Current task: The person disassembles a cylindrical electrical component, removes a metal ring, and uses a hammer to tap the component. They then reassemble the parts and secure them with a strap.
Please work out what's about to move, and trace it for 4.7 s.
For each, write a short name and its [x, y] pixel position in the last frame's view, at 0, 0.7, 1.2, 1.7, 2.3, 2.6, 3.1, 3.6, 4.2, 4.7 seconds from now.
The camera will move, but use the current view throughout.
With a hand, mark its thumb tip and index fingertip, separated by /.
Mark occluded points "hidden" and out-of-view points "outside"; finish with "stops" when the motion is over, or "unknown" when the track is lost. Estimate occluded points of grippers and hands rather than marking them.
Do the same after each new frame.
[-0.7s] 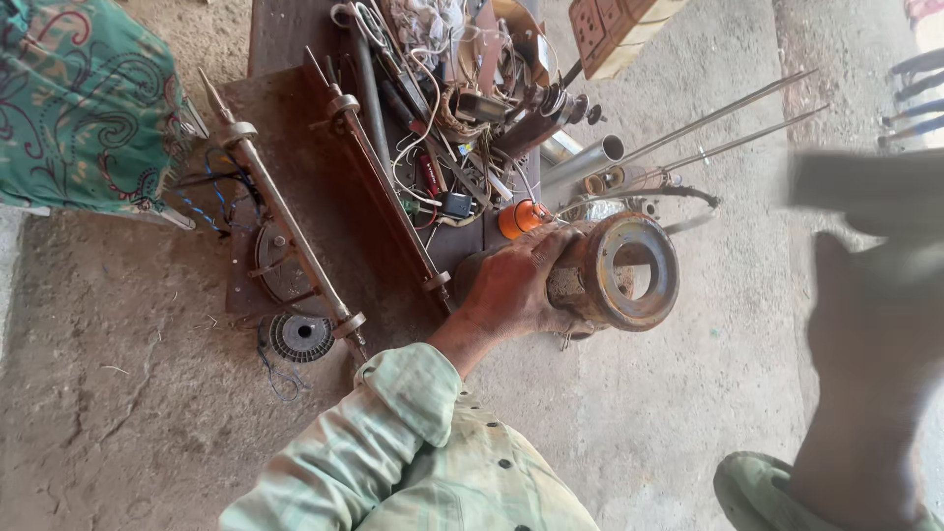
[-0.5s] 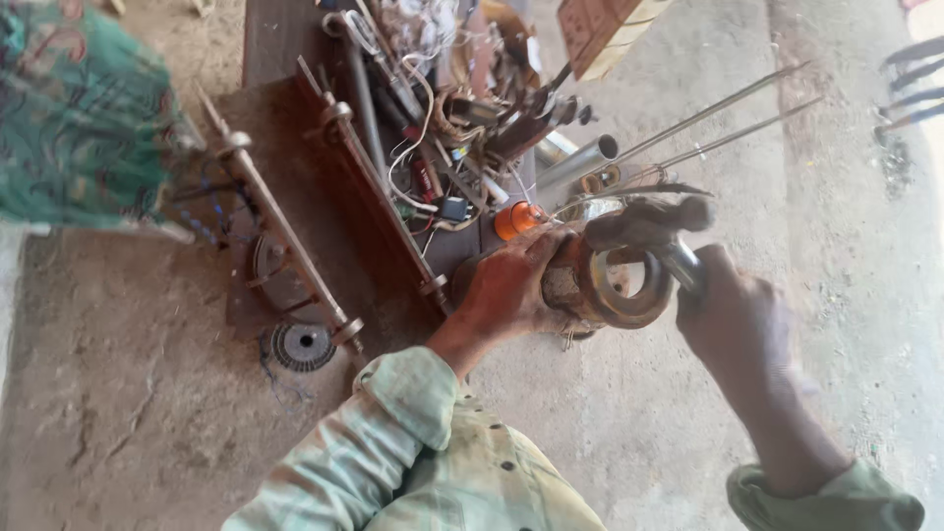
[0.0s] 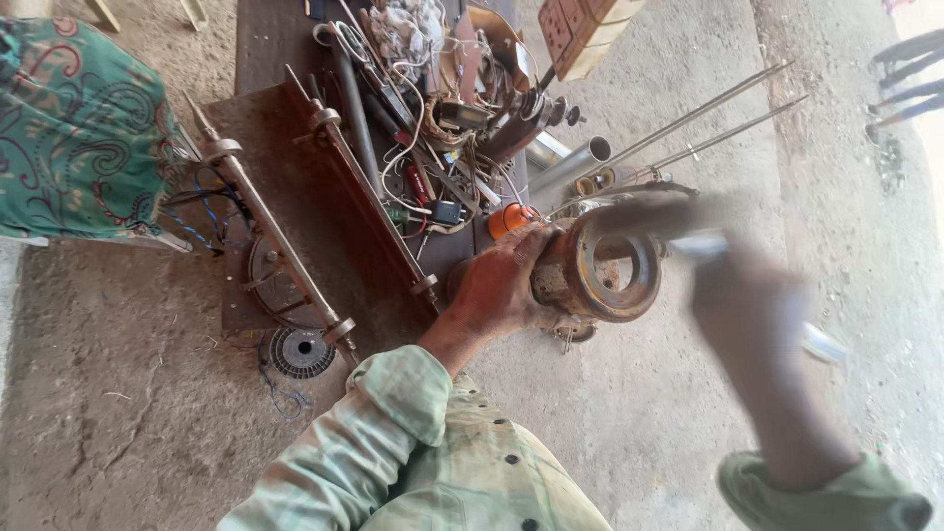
rusty cylindrical pump motor: [566, 271] [561, 274] [604, 268] [560, 281] [553, 284] [565, 276] [573, 265] [581, 272] stops
ball-peen hammer: [696, 243] [854, 306] [676, 326] [600, 354] [598, 371] [598, 375] [630, 312] [725, 220] [801, 205] [690, 234]
left hand: [572, 321]/[553, 227] [513, 219]/[523, 206] [637, 266]/[575, 213] [558, 269]/[520, 236] [554, 290]/[528, 236] [587, 290]/[558, 234] [600, 277]/[554, 238] [577, 194]/[573, 199] [588, 189]/[579, 196] [588, 192]/[579, 197]
right hand: [703, 248]/[709, 248] [784, 325]/[822, 302] [652, 349]/[658, 339] [605, 375]/[607, 370] [602, 388]/[605, 391] [599, 393]/[606, 402] [625, 330]/[629, 332] [732, 226]/[747, 217] [744, 219]/[736, 214] [744, 226]/[735, 223]

